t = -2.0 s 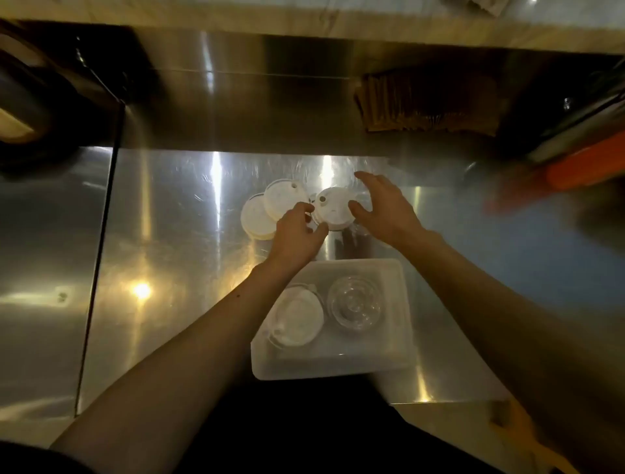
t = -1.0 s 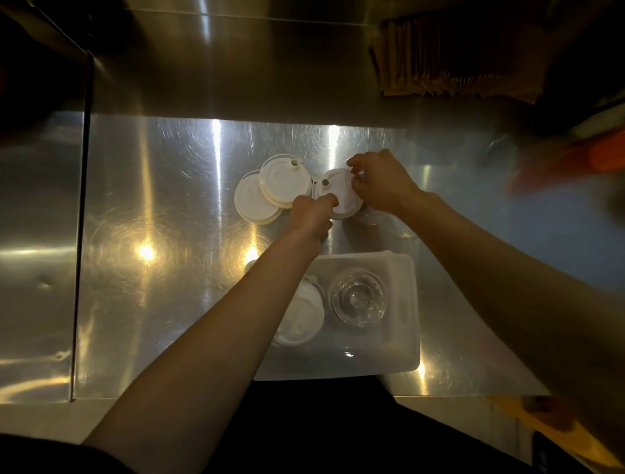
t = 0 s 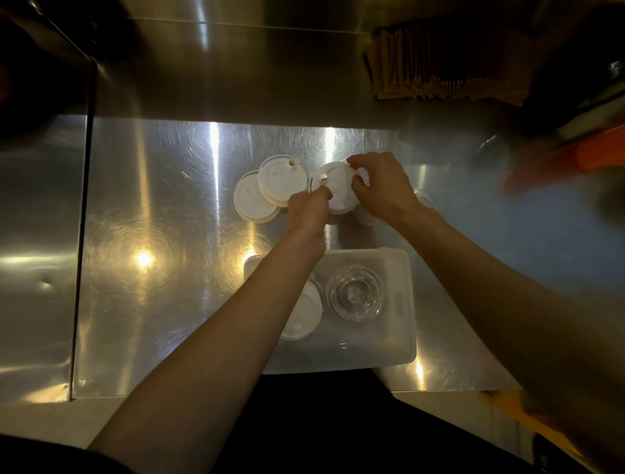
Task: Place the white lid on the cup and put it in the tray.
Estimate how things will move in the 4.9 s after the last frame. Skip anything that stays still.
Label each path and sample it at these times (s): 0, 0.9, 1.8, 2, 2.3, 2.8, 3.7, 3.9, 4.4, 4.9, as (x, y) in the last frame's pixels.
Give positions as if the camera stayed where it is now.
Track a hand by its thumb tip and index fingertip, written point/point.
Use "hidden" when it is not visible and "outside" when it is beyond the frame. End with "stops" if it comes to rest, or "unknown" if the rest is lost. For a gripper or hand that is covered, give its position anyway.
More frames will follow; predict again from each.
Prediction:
white plastic cup lid: (336, 188) (303, 173) (286, 178) (284, 180) (284, 178) (287, 180) (289, 214) (285, 230) (285, 268) (284, 277)
white plastic cup lid: (282, 180) (282, 180) (282, 180) (282, 180) (281, 182) (283, 185) (284, 228) (279, 247) (279, 293) (279, 302)
left hand: (331, 197)/(323, 196) (294, 184)/(274, 167) (277, 174)/(266, 158) (276, 176)/(265, 159) (274, 177)/(265, 160) (279, 181)/(259, 157) (279, 229)/(266, 193) (279, 241)/(264, 206) (270, 269)/(264, 237) (266, 275)/(258, 245)
right hand: (356, 177)/(350, 161) (327, 174)/(327, 154) (303, 185)/(310, 177) (302, 189)/(301, 181) (300, 186)/(303, 177) (310, 177)/(314, 171) (323, 210)/(323, 190) (323, 227)/(319, 206) (320, 256)/(317, 236) (317, 264)/(317, 250)

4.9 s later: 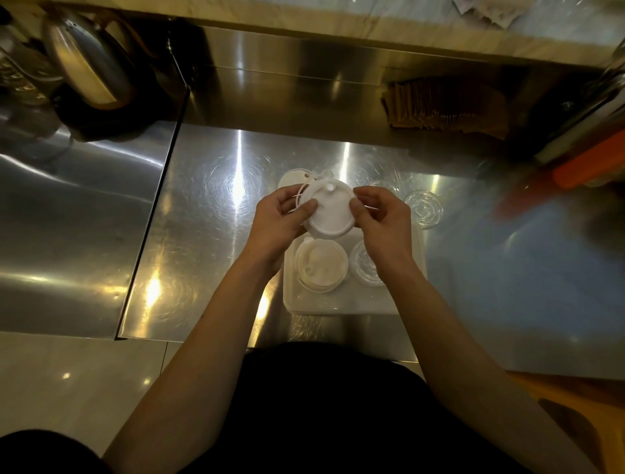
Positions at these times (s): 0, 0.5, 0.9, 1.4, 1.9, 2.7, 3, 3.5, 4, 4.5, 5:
white plastic cup lid: (328, 207) (318, 201) (303, 189) (299, 181) (301, 188) (301, 186) (302, 188) stops
white plastic cup lid: (328, 210) (316, 200) (298, 176) hidden hidden hidden hidden hidden hidden hidden hidden
left hand: (315, 202)/(309, 187) (298, 199)/(286, 188) (284, 182)/(275, 172) (282, 169)/(276, 163) (287, 176)/(283, 168) (293, 170)/(287, 161) (295, 172)/(289, 169) (296, 178)/(290, 175) (298, 177)/(291, 173) (300, 178)/(290, 173) (289, 178)/(284, 170)
right hand: (353, 200)/(354, 190) (341, 195)/(343, 186) (322, 188)/(327, 181) (311, 181)/(319, 177) (313, 190)/(319, 187) (311, 182)/(313, 181) (315, 179)/(314, 179) (316, 184)/(313, 177) (318, 186)/(313, 179) (317, 187)/(316, 181) (320, 183)/(326, 175)

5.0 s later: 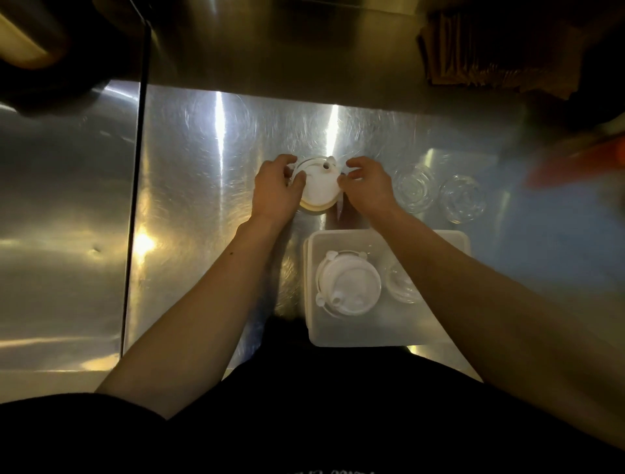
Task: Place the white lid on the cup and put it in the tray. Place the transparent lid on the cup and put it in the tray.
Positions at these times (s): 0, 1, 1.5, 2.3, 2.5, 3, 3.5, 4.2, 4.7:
transparent plastic cup lid: (462, 198) (462, 198) (462, 198) (462, 198) (461, 200) (467, 186) (422, 182) (408, 184) (409, 184)
left hand: (303, 173)/(294, 158) (400, 189)/(391, 164) (465, 198)/(454, 175) (463, 191)/(454, 170) (461, 193)/(453, 171) (462, 176)/(454, 159) (421, 174)/(407, 158) (405, 184)/(392, 167) (406, 186)/(390, 171)
right hand: (342, 176)/(348, 162) (446, 197)/(459, 169) (512, 191)/(523, 165) (495, 211)/(498, 192) (493, 212)/(494, 196) (495, 201)/(496, 184) (454, 187)/(453, 172) (436, 189)/(433, 178) (438, 190)/(436, 178)

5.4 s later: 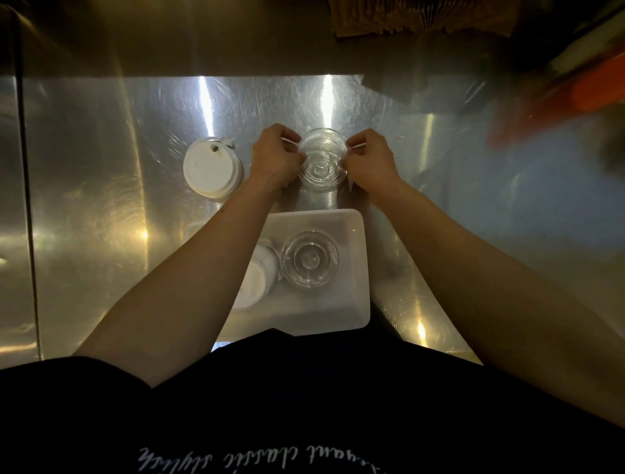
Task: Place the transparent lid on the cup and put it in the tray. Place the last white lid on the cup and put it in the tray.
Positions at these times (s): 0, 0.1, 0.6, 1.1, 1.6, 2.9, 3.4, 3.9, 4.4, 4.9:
transparent plastic cup lid: (322, 156) (323, 150) (325, 146) (313, 194) (305, 236) (309, 257) stops
transparent plastic cup lid: (322, 160) (323, 155) (324, 155) (309, 215) (296, 260) (301, 278) (302, 279) hidden hidden hidden
left hand: (304, 154)/(296, 140) (304, 150)/(297, 135) (300, 146)/(291, 128) (288, 196)/(278, 174) (278, 234)/(274, 210) (284, 249)/(301, 225) (290, 249)/(299, 226) (293, 246)/(294, 228) (227, 223)/(230, 206) (179, 207)/(164, 179)
right hand: (346, 161)/(348, 145) (345, 159)/(349, 141) (349, 149)/(358, 130) (341, 195)/(349, 178) (334, 249)/(337, 234) (321, 285)/(330, 265) (320, 288)/(329, 260) (319, 271)/(329, 240) (290, 239)/(298, 209) (243, 202)/(254, 167)

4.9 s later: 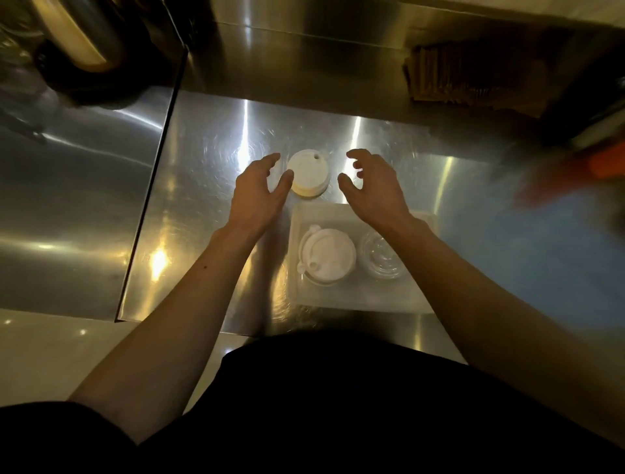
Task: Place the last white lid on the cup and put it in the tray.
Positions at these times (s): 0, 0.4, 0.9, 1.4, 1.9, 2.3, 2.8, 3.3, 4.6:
white plastic cup lid: (308, 172) (308, 172) (293, 164) (295, 170) (297, 169) (299, 161) (306, 166) (318, 198) (318, 243)
left hand: (293, 171)/(279, 156) (273, 157)/(261, 142) (281, 160)/(273, 146) (282, 161)/(274, 148) (279, 164)/(278, 158) (282, 155)/(279, 150) (287, 164)/(282, 155) (300, 199)/(295, 190) (319, 255)/(296, 264)
right hand: (340, 175)/(349, 154) (304, 156)/(317, 138) (307, 161)/(319, 149) (310, 172)/(316, 166) (311, 168)/(316, 160) (315, 156)/(318, 151) (328, 162)/(331, 155) (341, 191)/(344, 182) (313, 218)/(301, 210)

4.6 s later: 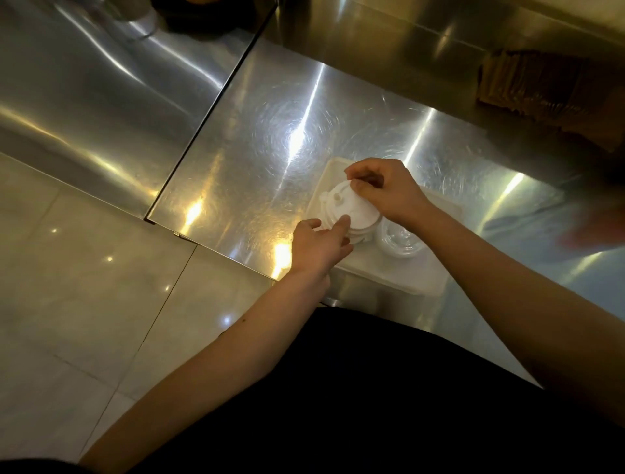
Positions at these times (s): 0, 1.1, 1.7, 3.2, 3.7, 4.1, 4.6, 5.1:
left hand: (349, 216)/(324, 222) (354, 221)/(337, 224) (353, 216)/(340, 211) (339, 201)/(326, 192) (340, 192)/(330, 189) (340, 198)/(331, 189) (344, 200)/(333, 188) (342, 199)/(327, 186)
right hand: (356, 182)/(347, 172) (342, 188)/(329, 186) (357, 183)/(347, 180) (372, 186)/(370, 182) (375, 195)/(373, 186) (373, 197)/(371, 191) (377, 199)/(373, 187) (376, 194)/(376, 185)

